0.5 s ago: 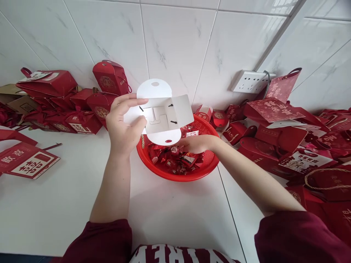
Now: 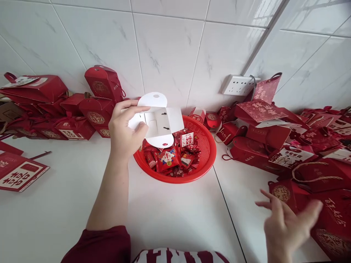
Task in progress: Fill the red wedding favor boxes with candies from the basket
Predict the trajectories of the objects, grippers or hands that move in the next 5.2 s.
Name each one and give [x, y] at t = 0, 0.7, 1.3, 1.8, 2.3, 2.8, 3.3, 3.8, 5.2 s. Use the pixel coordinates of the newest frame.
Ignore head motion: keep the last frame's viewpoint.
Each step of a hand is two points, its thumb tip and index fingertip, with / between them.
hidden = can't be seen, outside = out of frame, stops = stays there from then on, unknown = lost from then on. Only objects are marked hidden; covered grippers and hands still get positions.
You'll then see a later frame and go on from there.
red favor box with white interior and gold cord handle: [157, 122] [155, 131] [158, 134] [143, 119] [147, 121] [181, 149] [179, 161] [180, 161] [155, 122]
slim dark red wrapped candy: hidden hidden hidden hidden hidden [188, 142] [171, 151] hidden [164, 131]
left hand: [140, 122]/[150, 110] [145, 126]/[154, 112] [149, 129]/[156, 114] [126, 116]/[124, 95] [133, 118]/[135, 96] [169, 140]/[167, 136] [169, 146]/[160, 149] [170, 149]/[161, 151] [139, 117]/[126, 130]

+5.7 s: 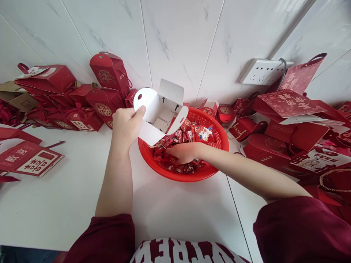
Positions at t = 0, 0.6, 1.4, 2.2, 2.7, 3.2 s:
red favor box with white interior and gold cord handle: [162, 115] [164, 118] [179, 136] [188, 161] stops
slim dark red wrapped candy: [171, 125] [171, 129] [180, 146] [181, 161] stops
red and gold candy packet: hidden hidden hidden [198, 134] [196, 131] [224, 121]
left hand: [143, 109]/[130, 122] [145, 111]/[130, 124] [165, 124]/[147, 131] [195, 137]/[182, 148] [197, 143]/[195, 148] [158, 125]/[157, 107]

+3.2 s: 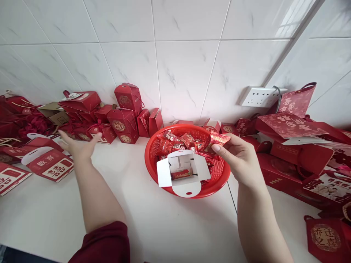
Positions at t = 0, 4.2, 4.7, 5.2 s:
red favor box with white interior and gold cord handle: [183, 171] [185, 165] [184, 161] [164, 123]
slim dark red wrapped candy: [180, 174] hidden hidden [172, 129]
red and gold candy packet: [219, 140] hidden hidden [165, 126]
left hand: [163, 141]/[164, 127] [174, 176]/[185, 155] [178, 157]/[185, 156] [161, 136]/[155, 117]
right hand: [214, 146]/[211, 142] [188, 168]/[183, 172] [186, 163]/[181, 168] [195, 165]/[188, 169]

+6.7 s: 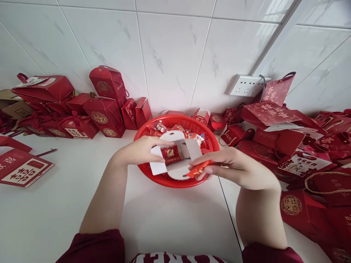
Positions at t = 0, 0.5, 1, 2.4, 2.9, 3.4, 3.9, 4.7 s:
red favor box with white interior and gold cord handle: [175, 155] [180, 162] [180, 162] [183, 159] [180, 159] [181, 160] [183, 157] [185, 162]
slim dark red wrapped candy: [173, 159] [180, 164] [180, 164] hidden hidden hidden hidden hidden
red and gold candy packet: [170, 153] [180, 157] [180, 157] [182, 165] [179, 167] [181, 166] [182, 163] hidden
orange-red wrapped candy: [199, 169] [187, 142] [182, 143] [180, 135] hidden hidden hidden hidden
left hand: [164, 159]/[174, 143] [188, 149]/[186, 149] [183, 148]/[184, 154] [174, 152]/[178, 146] [171, 154]/[179, 150] [172, 156]/[179, 152] [171, 151]/[177, 130] [185, 172]/[182, 154]
right hand: [204, 170]/[189, 168] [192, 136]/[182, 135] [190, 138]/[184, 142] [193, 136]/[184, 139] [185, 155]/[179, 161] unknown

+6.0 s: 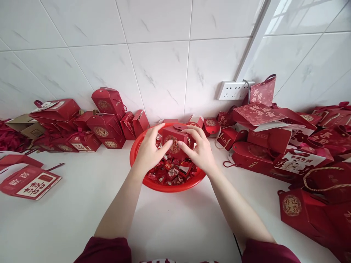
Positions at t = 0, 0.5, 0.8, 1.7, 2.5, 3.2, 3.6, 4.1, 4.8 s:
red favor box with white interior and gold cord handle: [174, 142] [171, 141] [175, 146] [174, 148] [78, 106] [96, 115] stops
left hand: [171, 142]/[166, 126] [171, 152]/[173, 131] [179, 164]/[177, 133] [175, 163]/[177, 139] [83, 102]/[64, 99] [105, 113]/[90, 106] [111, 121]/[79, 100] [111, 127]/[83, 123] [110, 126]/[91, 124]
right hand: [179, 143]/[181, 133] [171, 153]/[170, 142] [178, 161]/[176, 138] [184, 163]/[177, 143] [195, 144]/[192, 130] [192, 143]/[188, 133] [192, 145]/[188, 133] [191, 144]/[187, 132] [188, 146]/[184, 134]

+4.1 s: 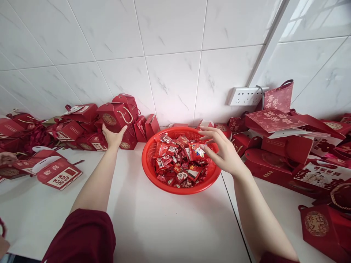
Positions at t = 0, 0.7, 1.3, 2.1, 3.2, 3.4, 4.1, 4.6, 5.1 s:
left hand: [127, 128]/[104, 124] [125, 127]/[110, 124] [128, 134]/[111, 130] [132, 139]/[117, 138] [140, 139]/[123, 130] [168, 146]/[169, 142] [165, 166]/[176, 162] [169, 161]/[169, 160] [180, 152]/[182, 156]
right hand: [202, 146]/[199, 135] [199, 148]/[195, 136] [201, 149]/[197, 137] [199, 147]/[195, 137] [202, 147]/[196, 143] [195, 164]/[195, 169] [196, 178]/[185, 167] [201, 160]/[201, 163] [192, 155]/[189, 156]

